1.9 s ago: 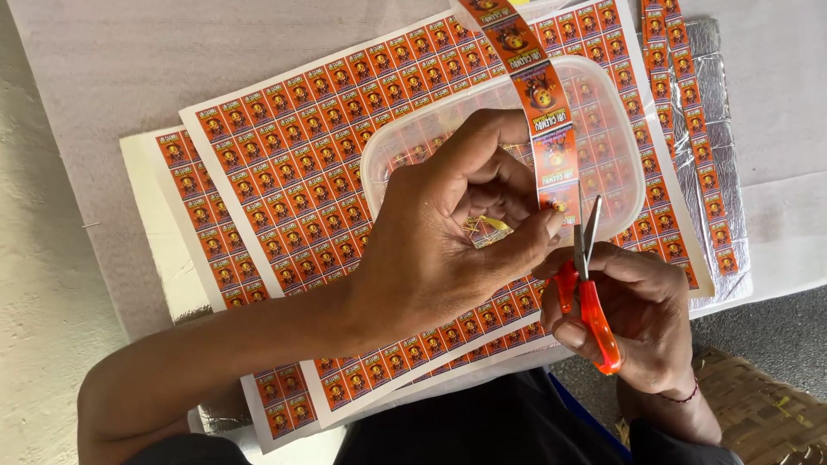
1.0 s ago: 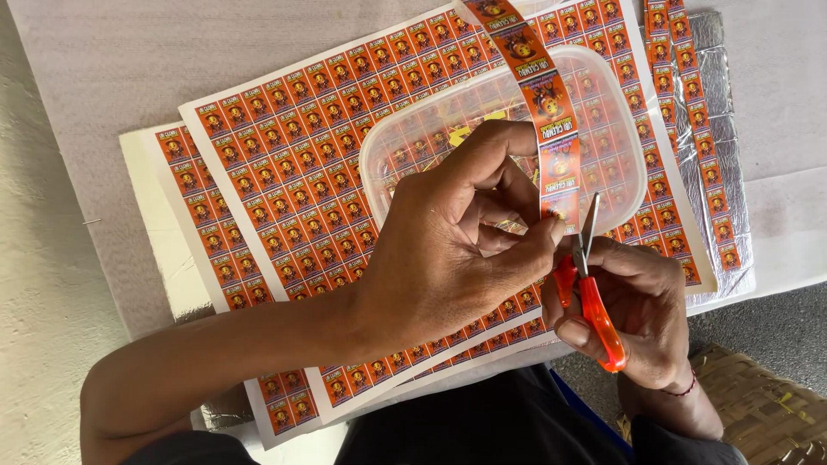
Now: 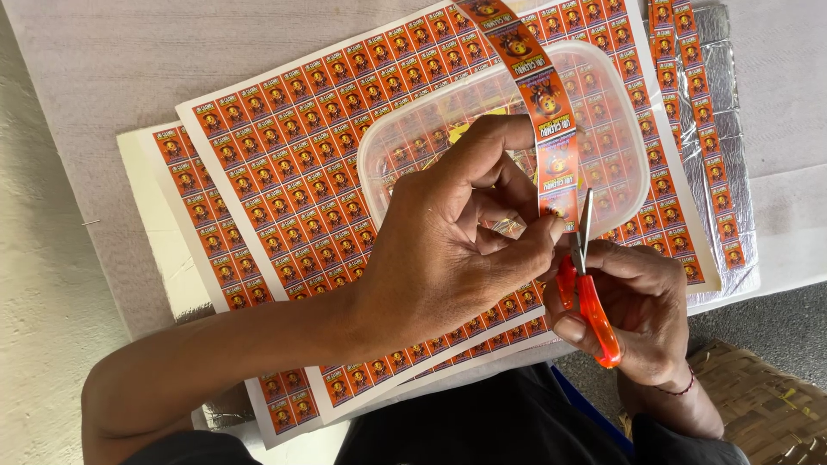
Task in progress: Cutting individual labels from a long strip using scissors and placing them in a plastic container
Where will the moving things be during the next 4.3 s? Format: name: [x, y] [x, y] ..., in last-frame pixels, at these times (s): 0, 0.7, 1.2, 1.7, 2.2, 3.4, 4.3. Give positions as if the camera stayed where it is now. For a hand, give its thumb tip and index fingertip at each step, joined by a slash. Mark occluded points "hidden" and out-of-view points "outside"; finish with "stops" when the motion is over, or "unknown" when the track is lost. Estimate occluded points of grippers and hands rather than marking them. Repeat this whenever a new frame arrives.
orange-handled scissors: [581, 278] [579, 273] [577, 272] [574, 270] [573, 268] [622, 234] [576, 264]
long strip of orange labels: [550, 114] [549, 112] [545, 112] [543, 111] [544, 111] [530, 116] [532, 119]
left hand: [566, 227]/[548, 173] [563, 226]/[547, 169] [554, 225]/[546, 159] [558, 223]/[541, 163] [556, 221]/[542, 161] [558, 208]/[542, 161] [542, 183]/[522, 123]
right hand: [563, 330]/[553, 254] [552, 323]/[550, 276] [548, 318]/[548, 274] [544, 314]/[545, 271] [543, 312]/[546, 278] [553, 253]/[585, 220] [546, 323]/[554, 269]

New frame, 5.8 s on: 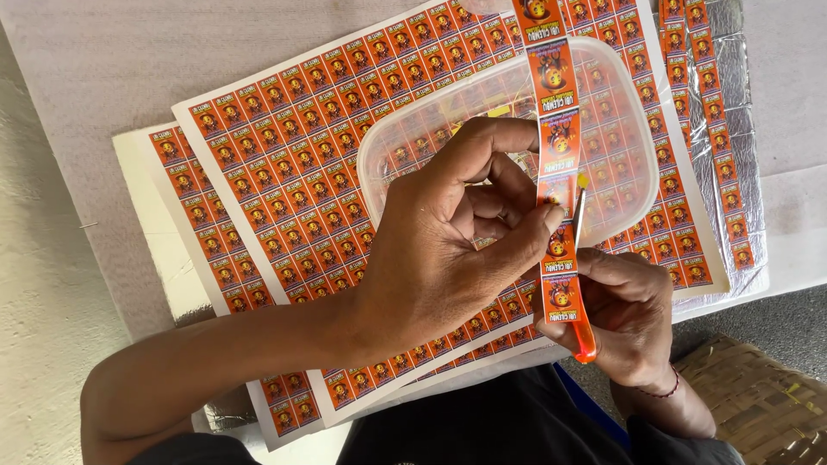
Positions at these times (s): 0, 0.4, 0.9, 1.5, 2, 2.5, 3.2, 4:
orange-handled scissors: [579, 271] [579, 272] [578, 272] [576, 273] [579, 271] [579, 271] [577, 266] [607, 263]
long strip of orange labels: [557, 145] [557, 145] [558, 146] [558, 144] [562, 149] [561, 151] [561, 150] [537, 131]
left hand: [559, 221]/[546, 158] [561, 220]/[548, 157] [561, 220]/[547, 155] [561, 219]/[544, 153] [566, 230]/[550, 160] [567, 230]/[550, 162] [565, 229]/[549, 163] [549, 214]/[527, 141]
right hand: [538, 323]/[538, 263] [539, 323]/[539, 262] [538, 322]/[539, 268] [534, 320]/[534, 269] [544, 312]/[537, 262] [544, 319]/[541, 260] [543, 301]/[538, 258] [542, 296]/[565, 258]

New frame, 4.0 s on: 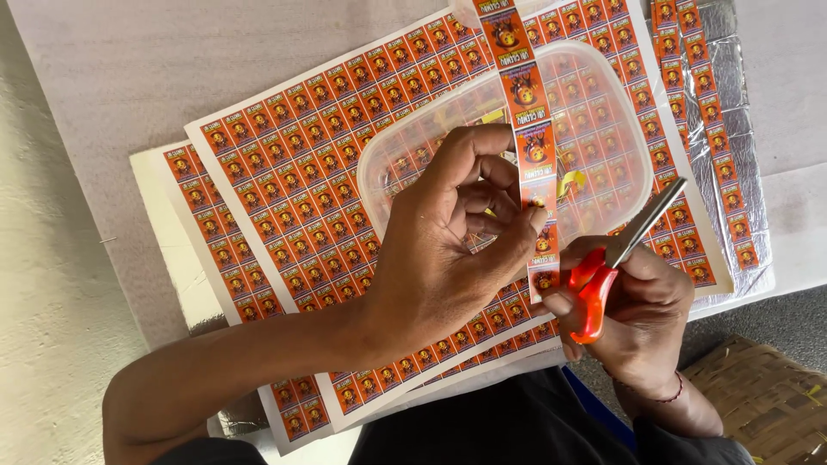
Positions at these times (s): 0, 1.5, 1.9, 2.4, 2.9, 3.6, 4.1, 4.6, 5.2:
orange-handled scissors: [607, 267] [615, 290] [618, 247] [593, 261] [579, 280] stops
long strip of orange labels: [534, 142] [539, 146] [527, 146] [537, 158] [545, 159] [558, 170] stops
left hand: [545, 222]/[522, 153] [540, 182]/[521, 117] [531, 165]/[509, 110] [540, 175]/[519, 114] [547, 190]/[524, 132] [558, 211]/[542, 154] [558, 215]/[544, 150] stops
right hand: [544, 300]/[566, 263] [555, 326]/[590, 288] [618, 306]/[573, 279] [576, 310]/[566, 272] [552, 336]/[537, 282] [540, 321]/[539, 277] [550, 322]/[538, 276] [552, 316]/[540, 272] [550, 311]/[539, 265]

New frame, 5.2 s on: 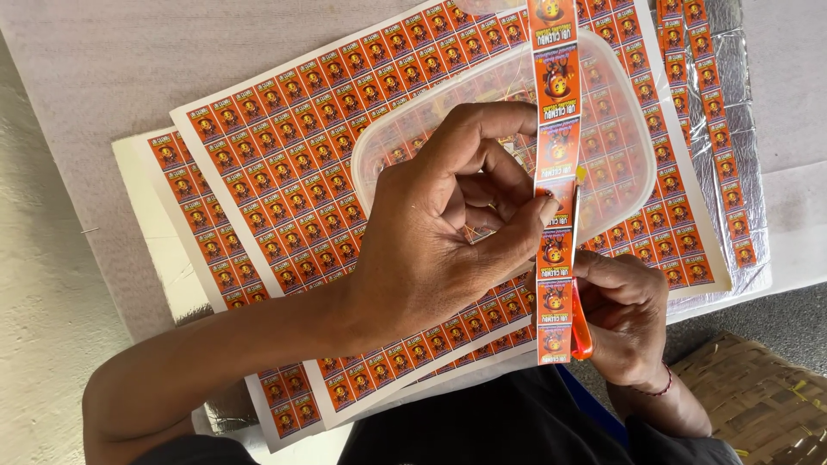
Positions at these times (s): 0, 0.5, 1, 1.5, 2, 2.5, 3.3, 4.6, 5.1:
long strip of orange labels: [557, 165] [555, 164] [559, 166] [569, 186] [567, 186] [567, 185] [568, 180] [572, 200] [569, 204]
left hand: [559, 208]/[541, 135] [557, 210]/[537, 136] [561, 210]/[543, 132] [566, 238]/[560, 158] [566, 234]/[559, 155] [567, 234]/[561, 155] [571, 240]/[557, 144] [573, 236]/[564, 168] [575, 237]/[563, 166]
right hand: [546, 309]/[535, 261] [541, 306]/[538, 274] [558, 325]/[538, 282] [538, 309]/[540, 280] [542, 302]/[539, 276] [544, 304]/[538, 273] [540, 304]/[540, 285] [561, 329]/[543, 292] [570, 336]/[543, 296]

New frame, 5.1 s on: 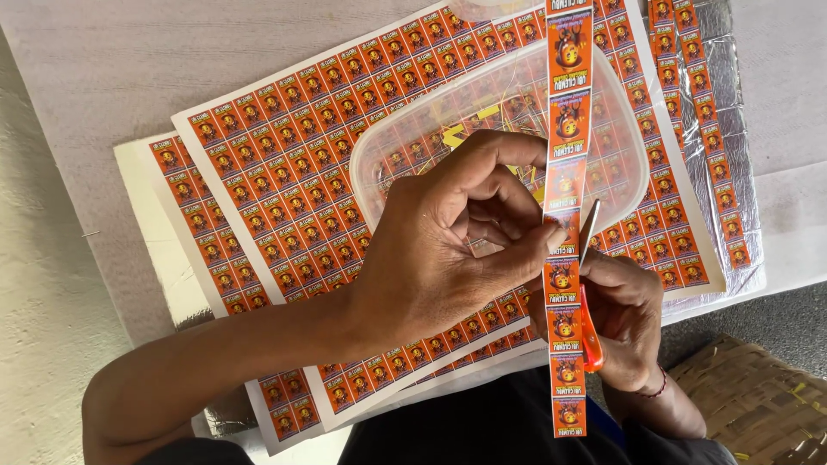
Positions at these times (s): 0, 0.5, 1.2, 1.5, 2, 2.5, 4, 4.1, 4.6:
long strip of orange labels: [562, 207] [560, 207] [558, 205] [558, 204] [558, 202] [558, 201] [561, 224] stops
left hand: [568, 239]/[555, 170] [564, 234]/[554, 165] [563, 232]/[553, 163] [563, 233]/[553, 163] [562, 231]/[552, 161] [561, 229]/[548, 158] [570, 249]/[558, 197] [570, 248]/[555, 197] [567, 245]/[549, 191]
right hand: [564, 337]/[539, 298] [559, 330]/[538, 292] [545, 313]/[535, 284] [547, 320]/[535, 284] [544, 315]/[538, 292] [539, 310]/[537, 290] [552, 314]/[541, 315] [552, 308]/[543, 313] [551, 320]/[545, 309]

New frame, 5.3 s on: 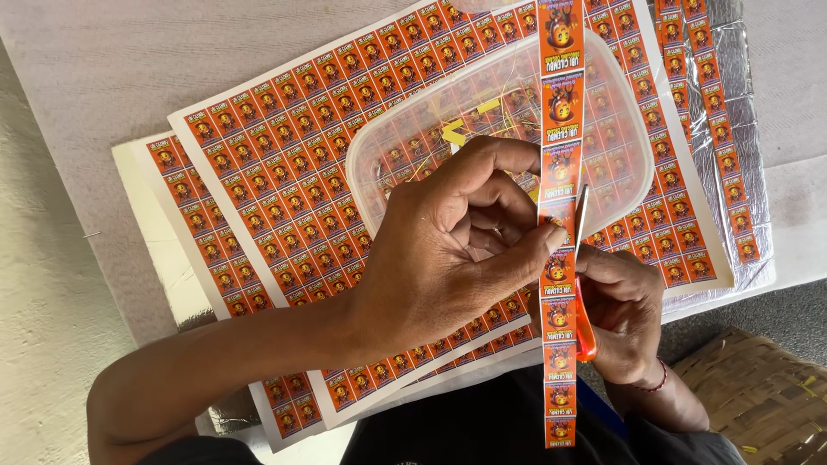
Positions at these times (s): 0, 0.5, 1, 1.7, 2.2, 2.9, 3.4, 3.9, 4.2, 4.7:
left hand: [563, 239]/[549, 183] [562, 236]/[548, 180] [560, 235]/[545, 178] [561, 236]/[546, 168] [546, 201]/[525, 145] [568, 246]/[554, 182] [567, 241]/[551, 182] [563, 239]/[550, 176] stops
right hand: [547, 310]/[538, 283] [544, 302]/[537, 281] [543, 305]/[536, 276] [541, 302]/[537, 282] [532, 309]/[529, 288] [563, 330]/[538, 299] [575, 342]/[539, 283] [548, 314]/[535, 277] [548, 305]/[531, 270] [540, 308]/[535, 275]

